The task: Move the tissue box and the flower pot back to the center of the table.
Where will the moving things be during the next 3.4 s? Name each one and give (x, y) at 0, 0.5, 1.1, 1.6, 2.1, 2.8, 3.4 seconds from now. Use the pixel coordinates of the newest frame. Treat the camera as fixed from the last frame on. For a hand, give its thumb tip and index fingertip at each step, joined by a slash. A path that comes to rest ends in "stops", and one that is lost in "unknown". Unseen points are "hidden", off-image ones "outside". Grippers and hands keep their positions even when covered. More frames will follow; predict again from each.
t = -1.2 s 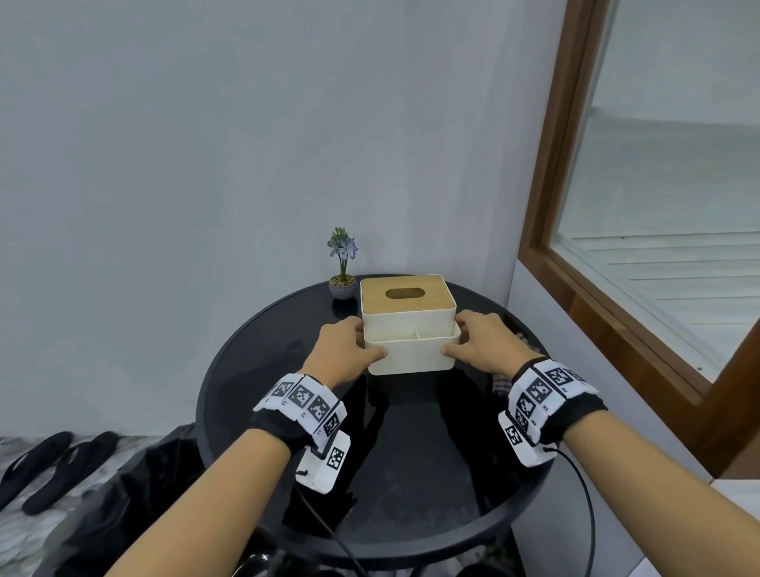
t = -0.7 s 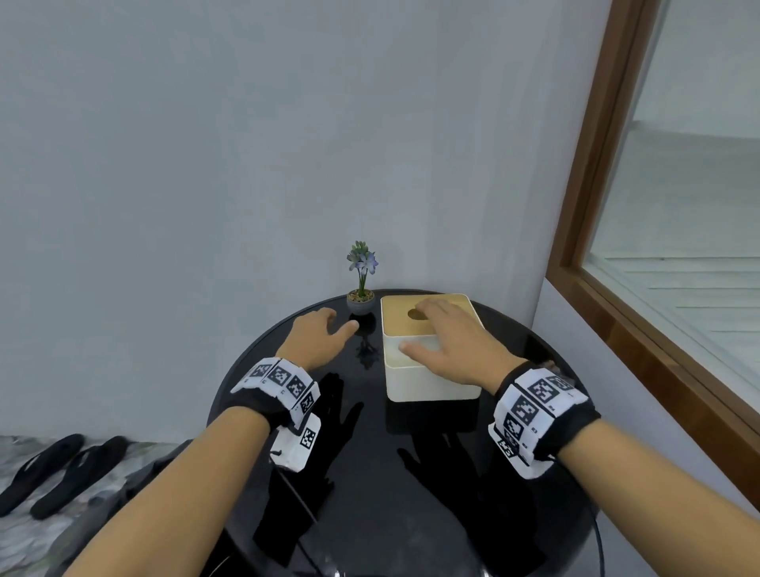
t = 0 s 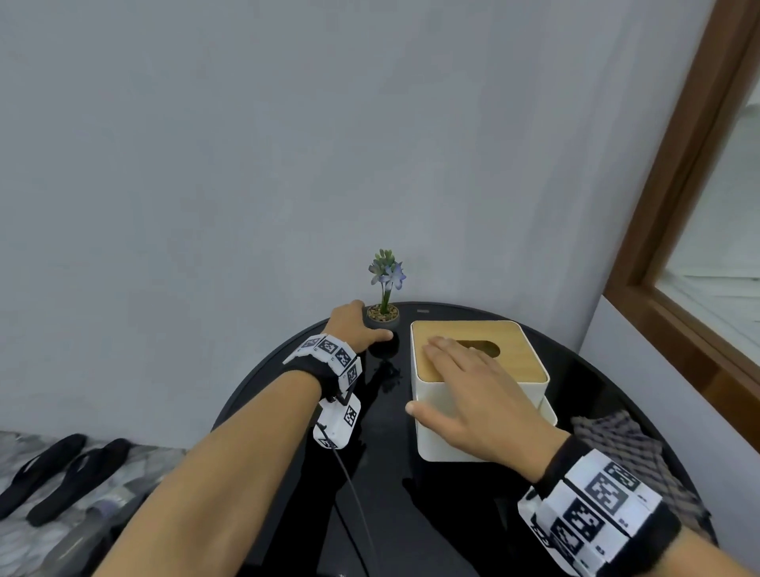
small flower pot with blue flower: (382, 314) (383, 314) (385, 316) (383, 324) (368, 368) (374, 390) (376, 389)
left hand: (392, 333)/(363, 312) (395, 329)/(373, 315) (396, 328)/(373, 310) (393, 338)/(373, 321) (377, 387)/(358, 359) (384, 413)/(360, 378) (386, 414)/(361, 379)
right hand: (409, 401)/(421, 341) (409, 404)/(421, 341) (410, 406)/(421, 341) (409, 404)/(421, 340) (413, 404)/(430, 348) (427, 413)/(442, 357) (427, 414)/(442, 356)

